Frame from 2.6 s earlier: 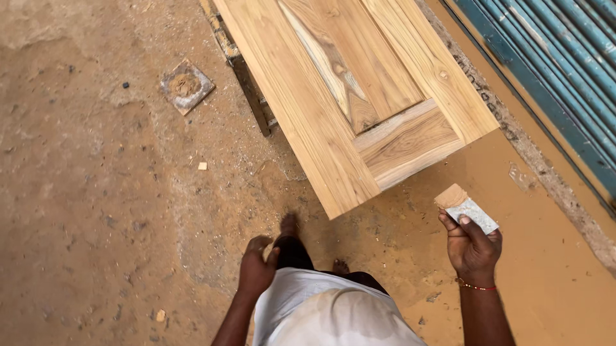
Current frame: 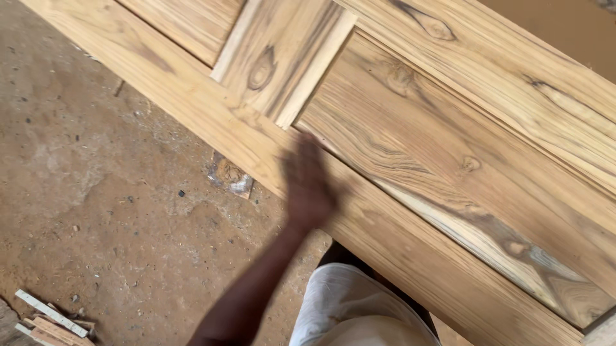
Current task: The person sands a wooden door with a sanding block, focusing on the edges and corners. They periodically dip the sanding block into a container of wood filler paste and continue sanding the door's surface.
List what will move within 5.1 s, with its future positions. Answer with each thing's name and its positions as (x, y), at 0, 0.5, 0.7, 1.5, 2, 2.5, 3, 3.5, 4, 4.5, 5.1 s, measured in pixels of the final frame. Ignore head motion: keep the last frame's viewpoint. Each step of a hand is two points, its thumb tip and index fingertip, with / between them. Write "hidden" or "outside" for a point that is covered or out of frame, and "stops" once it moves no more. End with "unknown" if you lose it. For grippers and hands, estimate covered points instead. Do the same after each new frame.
flat metal putty scraper: hidden hidden (511, 321) (296, 160) (278, 169) (319, 137) (323, 116) (322, 87) (349, 92) (343, 133) outside
left hand: (362, 189)/(329, 145) (271, 170)/(241, 135) (283, 198)/(261, 145) (242, 127)/(240, 100) (243, 125)/(240, 98) (243, 124)/(242, 99) (245, 124)/(242, 97) (246, 124)/(244, 97) (245, 123)/(242, 98) (249, 124)/(247, 100) (312, 94)/(304, 53)
right hand: (549, 334)/(551, 316) (488, 316)/(491, 294) (452, 315)/(454, 287) (309, 175)/(291, 146) (292, 167)/(284, 153) (324, 139)/(310, 126) (326, 127)/(312, 120) (333, 96)/(329, 73) (368, 100)/(343, 92) (355, 147)/(332, 136) outside/(458, 328)

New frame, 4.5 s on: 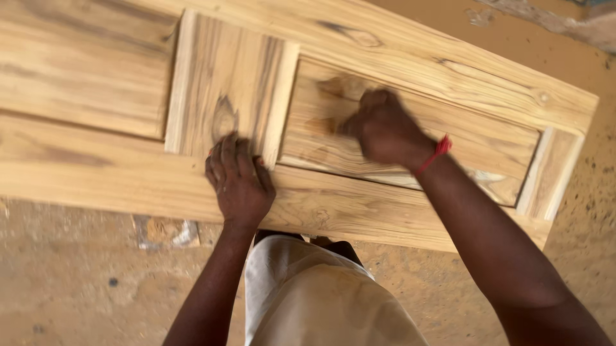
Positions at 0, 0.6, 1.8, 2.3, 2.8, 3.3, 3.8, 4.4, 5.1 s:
flat metal putty scraper: (343, 128) (475, 223) (569, 99) (531, 95) (529, 114) (543, 131) (536, 110) (522, 128) (553, 122)
left hand: (256, 159)/(242, 139) (299, 108)/(274, 75) (480, 26)/outside (458, 102)/(453, 78) (456, 103)/(451, 79) (452, 102)/(449, 77) stops
right hand: (358, 134)/(335, 134) (470, 228)/(467, 214) (567, 115)/(575, 94) (542, 106)/(534, 93) (539, 122)/(530, 114) (546, 140)/(534, 127) (546, 120)/(535, 108) (535, 137)/(524, 124) (550, 134)/(540, 119)

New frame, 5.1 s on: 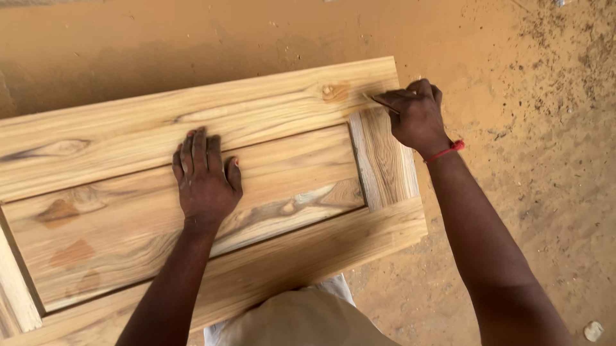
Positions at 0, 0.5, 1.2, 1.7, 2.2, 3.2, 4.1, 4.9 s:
flat metal putty scraper: (381, 104) (394, 109) (391, 92) (357, 113) (362, 110) (397, 93) (383, 77) (365, 98)
right hand: (388, 117)/(366, 108) (407, 112)/(391, 106) (396, 103)/(383, 93) (376, 114)/(361, 102) (379, 113)/(361, 108) (405, 96)/(391, 88) (395, 82)/(379, 74) (380, 101)/(365, 97)

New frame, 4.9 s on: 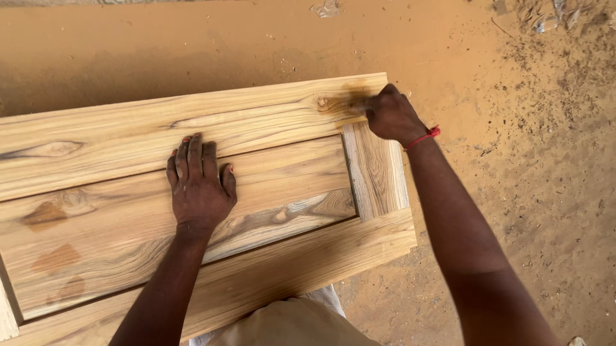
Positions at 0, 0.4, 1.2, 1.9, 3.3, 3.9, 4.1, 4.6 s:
flat metal putty scraper: (360, 104) (380, 98) (376, 79) (376, 86) (373, 235) (372, 226) (382, 232) (392, 235)
right hand: (375, 108)/(360, 103) (392, 93)/(389, 90) (381, 81)/(371, 73) (382, 94)/(370, 87) (382, 240)/(370, 230) (390, 229)/(371, 224) (401, 235)/(379, 232) (402, 237)/(390, 229)

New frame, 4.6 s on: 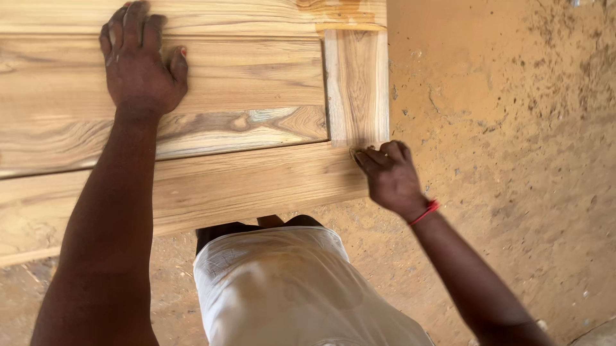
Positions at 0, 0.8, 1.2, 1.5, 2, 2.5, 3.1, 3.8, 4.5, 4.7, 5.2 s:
flat metal putty scraper: (359, 161) (399, 143) (406, 138) (389, 145) (394, 132) (337, 137) (350, 162) (352, 149) (388, 136) (364, 148) (370, 169)
left hand: (171, 60)/(155, 31) (172, 61)/(159, 34) (170, 61)/(159, 35) (170, 58)/(158, 34) (172, 61)/(157, 34) (177, 50)/(155, 22) (171, 48)/(153, 16) stops
right hand: (370, 163)/(358, 153) (390, 152)/(387, 139) (400, 141)/(396, 128) (398, 148)/(388, 139) (398, 139)/(387, 126) (351, 145)/(337, 134) (364, 164)/(349, 152) (365, 149)/(354, 141) (395, 141)/(385, 145) (374, 158)/(364, 149) (384, 172)/(369, 162)

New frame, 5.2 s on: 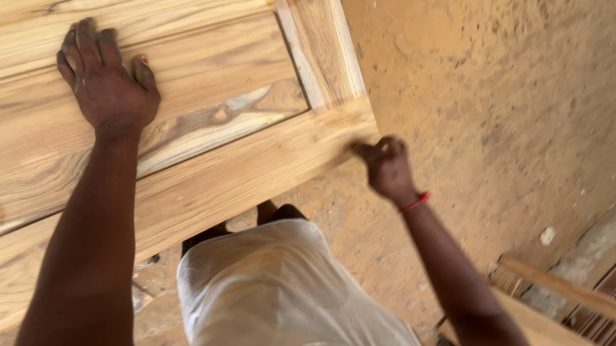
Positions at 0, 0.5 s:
right hand: (372, 150)/(356, 144) (358, 150)/(347, 145)

